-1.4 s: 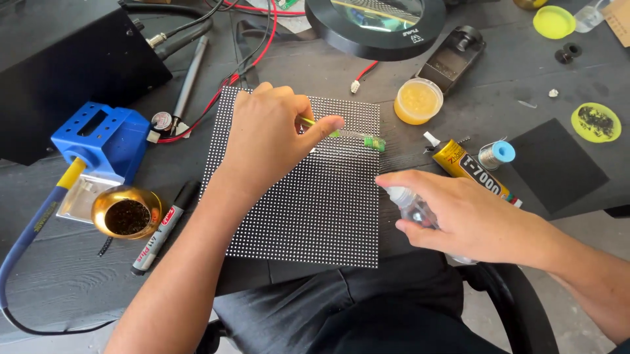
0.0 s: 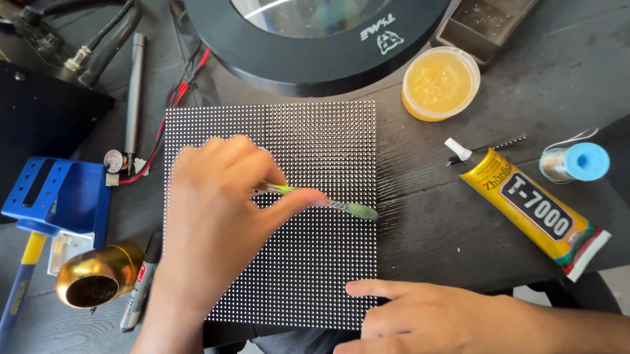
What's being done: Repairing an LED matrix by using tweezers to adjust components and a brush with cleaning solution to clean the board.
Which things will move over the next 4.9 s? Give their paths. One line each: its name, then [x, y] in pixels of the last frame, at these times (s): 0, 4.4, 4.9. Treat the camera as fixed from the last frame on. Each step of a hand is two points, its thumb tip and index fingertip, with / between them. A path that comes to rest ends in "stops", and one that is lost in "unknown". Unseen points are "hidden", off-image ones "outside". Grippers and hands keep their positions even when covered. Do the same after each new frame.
green toothbrush: [290, 192] [306, 190] [302, 182]
left hand: [326, 201]/[270, 194] [340, 198]/[286, 190] [340, 187]/[283, 184]

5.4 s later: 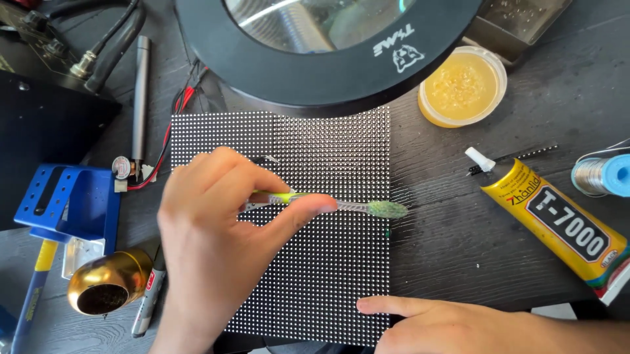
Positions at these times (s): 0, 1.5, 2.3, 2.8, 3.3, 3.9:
green toothbrush: [300, 200] [314, 187] [309, 188] [316, 199] [322, 202] [313, 186]
clear spray bottle: hidden [467, 350] outside outside outside outside
left hand: [332, 199]/[279, 203] [306, 258]/[245, 253] [314, 252]/[248, 249] [324, 275]/[265, 261] [329, 276]/[265, 265] [311, 272]/[235, 269]
right hand: outside outside/[372, 332] outside outside outside outside

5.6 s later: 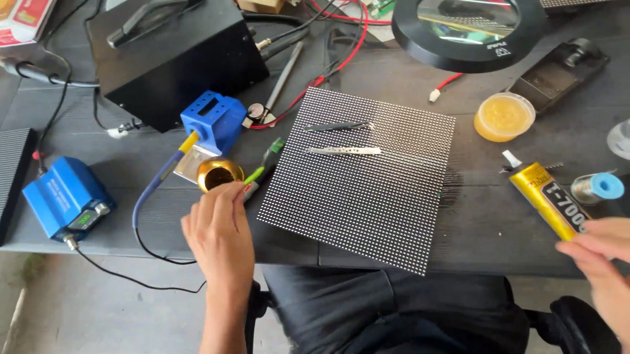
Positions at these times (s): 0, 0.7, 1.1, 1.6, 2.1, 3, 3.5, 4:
round tub of yellow flux: [504, 117] [504, 117] [505, 120] [505, 165] [502, 190] [497, 174] [492, 171] [492, 171]
silver tweezers: [345, 150] [345, 150] [357, 152] [362, 137] [383, 183] [406, 174] [423, 177] [410, 182]
square LED matrix panel: [362, 174] [362, 174] [362, 174] [362, 174] [362, 174] [372, 140] [376, 129] [376, 129]
left hand: [238, 193]/[242, 188] [317, 192]/[327, 173] [320, 164]/[336, 172] [347, 148]/[356, 130] [393, 183]/[386, 175] [409, 181]/[397, 177] [424, 179]/[424, 178] [417, 178]/[414, 178]
right hand: [570, 248]/[581, 240] [531, 196]/[546, 170] [492, 152]/[526, 86] [487, 190]/[500, 123] [487, 185]/[504, 146] [473, 189]/[485, 161] [473, 189]/[468, 181] [460, 185]/[460, 178]

